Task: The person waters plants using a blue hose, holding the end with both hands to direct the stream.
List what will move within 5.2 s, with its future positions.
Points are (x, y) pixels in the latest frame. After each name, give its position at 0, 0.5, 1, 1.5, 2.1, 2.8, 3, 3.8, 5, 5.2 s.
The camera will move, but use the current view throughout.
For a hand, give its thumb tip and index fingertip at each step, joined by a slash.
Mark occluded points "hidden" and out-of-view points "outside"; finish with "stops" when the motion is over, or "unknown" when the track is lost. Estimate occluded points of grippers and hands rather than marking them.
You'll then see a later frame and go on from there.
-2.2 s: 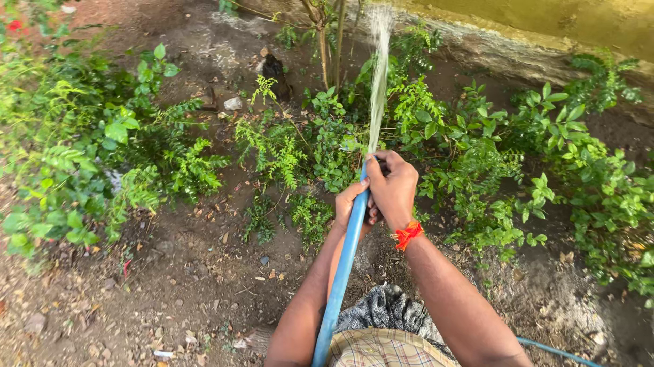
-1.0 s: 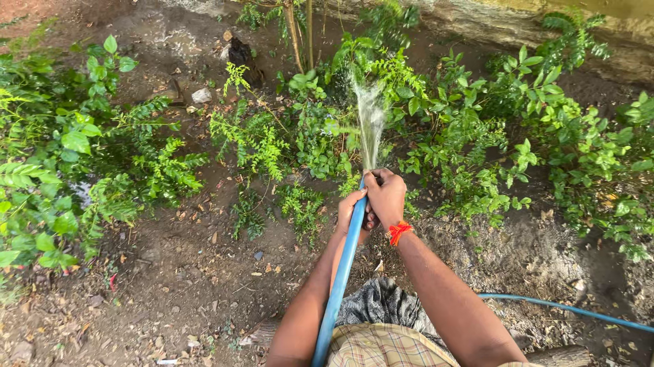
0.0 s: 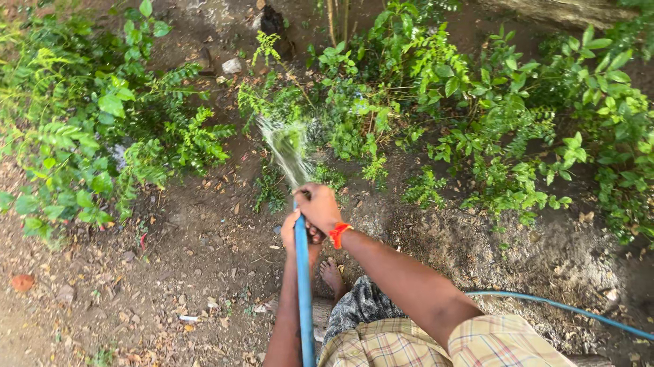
blue garden hose: (304, 280) (361, 266) (418, 283) (410, 267) (407, 272) (434, 297) (432, 286) (419, 265) (377, 251) (389, 249)
left hand: (295, 210)/(303, 223) (387, 196)/(388, 214) (468, 231)/(460, 250) (461, 207)/(451, 229) (460, 226)/(449, 245) (512, 271)/(493, 286) (500, 255)/(489, 267) (470, 215)/(460, 235) (405, 177)/(406, 197) (422, 176)/(424, 192)
right hand: (301, 196)/(297, 193) (401, 183)/(400, 184) (497, 223)/(493, 227) (490, 201)/(483, 205) (494, 224)/(486, 227) (539, 274)/(529, 275) (533, 258)/(524, 257) (510, 216)/(502, 216) (428, 167)/(424, 171) (450, 166)/(446, 168)

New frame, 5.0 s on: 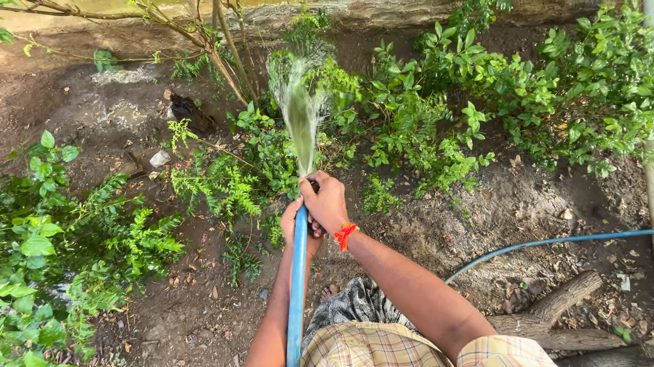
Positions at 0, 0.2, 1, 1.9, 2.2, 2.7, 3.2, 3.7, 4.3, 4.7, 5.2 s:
blue garden hose: (298, 273) (305, 266) (333, 244) (345, 241) (342, 242) (319, 252) (309, 261) (322, 253) (384, 253) (391, 255) (385, 251)
left hand: (297, 196)/(306, 213) (309, 189)/(317, 201) (349, 164)/(355, 183) (368, 163)/(374, 180) (363, 164)/(370, 181) (323, 170)/(333, 186) (306, 178)/(317, 191) (328, 170)/(337, 187) (417, 181)/(419, 197) (425, 187)/(425, 210) (413, 184)/(416, 203)
right hand: (302, 180)/(304, 185) (315, 172)/(316, 174) (358, 148)/(360, 151) (381, 146)/(383, 150) (375, 147)/(377, 151) (331, 152)/(334, 157) (310, 159)/(315, 163) (336, 151)/(339, 156) (439, 164)/(436, 167) (451, 171)/(450, 173) (439, 168)/(438, 170)

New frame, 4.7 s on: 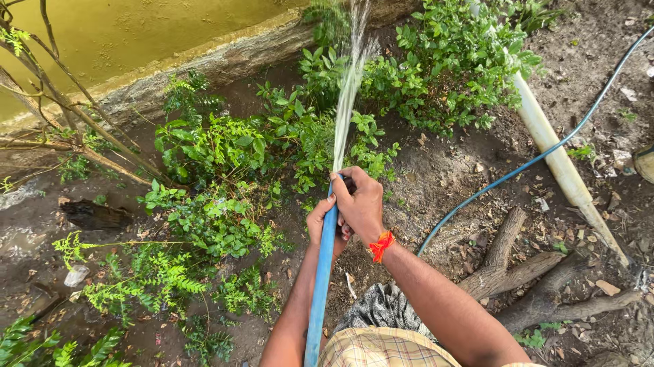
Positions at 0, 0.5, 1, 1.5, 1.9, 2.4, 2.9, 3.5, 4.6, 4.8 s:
blue garden hose: (323, 270) (315, 270) (303, 273) (304, 273) (334, 273) (339, 275) (315, 289) (313, 300) (289, 321) (279, 332)
left hand: (329, 194)/(338, 214) (317, 196)/(327, 212) (299, 200)/(312, 216) (304, 194)/(314, 209) (350, 194)/(352, 213) (355, 199)/(359, 219) (322, 212)/(328, 229) (317, 216)/(324, 235) (271, 239)/(283, 252) (252, 253)/(265, 264)
right hand: (335, 175)/(338, 176) (323, 177)/(325, 178) (305, 179)/(307, 182) (308, 172)/(311, 174) (357, 178)/(357, 180) (367, 182)/(366, 185) (328, 196)/(329, 200) (320, 201)/(322, 202) (266, 225)/(270, 230) (246, 240)/(250, 243)

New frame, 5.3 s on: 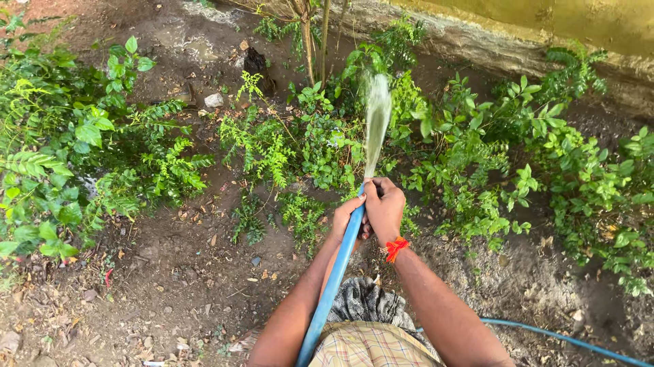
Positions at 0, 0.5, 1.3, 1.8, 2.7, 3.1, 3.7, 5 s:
blue garden hose: (337, 272) (332, 281) (326, 285) (325, 285) (300, 290) (304, 289) (300, 296) (276, 332)
left hand: (361, 195)/(362, 214) (341, 202)/(347, 222) (323, 199)/(331, 219) (317, 199)/(326, 218) (283, 208)/(295, 219) (288, 205)/(303, 218) (278, 216)/(291, 231) (226, 267)/(243, 275)
right hand: (368, 181)/(367, 184) (348, 190)/(347, 191) (327, 185)/(327, 184) (321, 184)/(321, 183) (285, 190)/(285, 189) (291, 187)/(292, 187) (278, 200)/(279, 199) (217, 255)/(219, 255)

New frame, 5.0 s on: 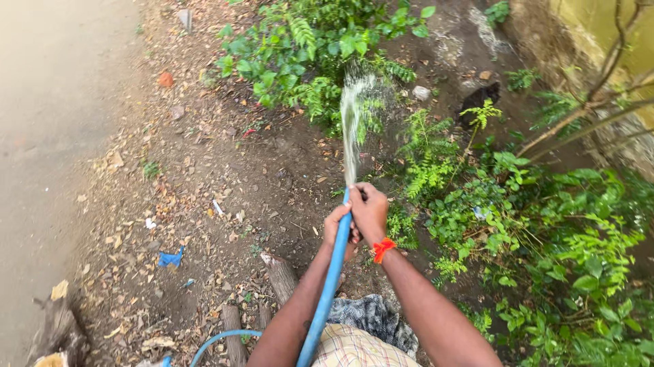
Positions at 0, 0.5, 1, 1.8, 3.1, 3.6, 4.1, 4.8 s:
blue garden hose: (333, 275) (306, 274) (311, 269) (320, 267) (308, 264) (307, 263) (309, 270) (320, 272)
left hand: (346, 202)/(349, 218) (306, 199)/(313, 214) (312, 193)/(320, 209) (322, 187)/(330, 200) (301, 179)/(312, 191) (297, 170)/(309, 185) (300, 181)/(310, 197) (324, 190)/(330, 206)
right hand: (354, 189)/(352, 189) (308, 181)/(306, 184) (316, 175)/(314, 177) (326, 168)/(325, 170) (304, 156)/(305, 158) (300, 149)/(300, 152) (303, 162)/(303, 164) (329, 173)/(329, 175)

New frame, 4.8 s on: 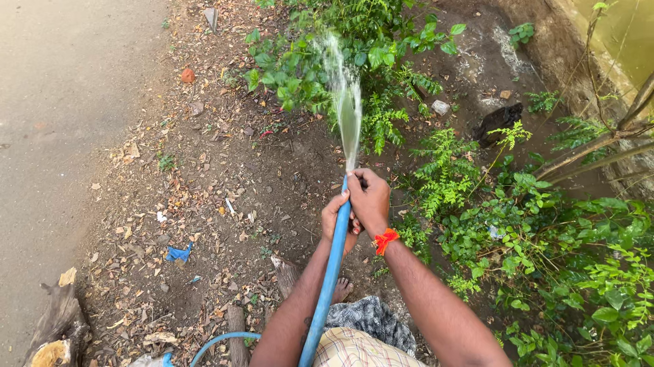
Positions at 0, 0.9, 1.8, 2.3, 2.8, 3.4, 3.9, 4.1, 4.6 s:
blue garden hose: (332, 270) (332, 269) (329, 249) (326, 239) (320, 239) (322, 251) (343, 272) (346, 273) (341, 278)
left hand: (344, 191)/(348, 207) (345, 193)/(350, 207) (338, 167)/(344, 181) (334, 152)/(341, 168) (323, 154)/(332, 164) (331, 169)/(338, 183) (367, 202)/(368, 220) (371, 202)/(372, 219) (364, 219)/(367, 231)
right hand: (351, 174)/(350, 177) (354, 175)/(353, 177) (347, 145)/(346, 147) (345, 130)/(343, 133) (333, 130)/(332, 132) (342, 152)/(340, 151) (376, 190)/(375, 192) (381, 191)/(379, 193) (374, 208)/(370, 210)

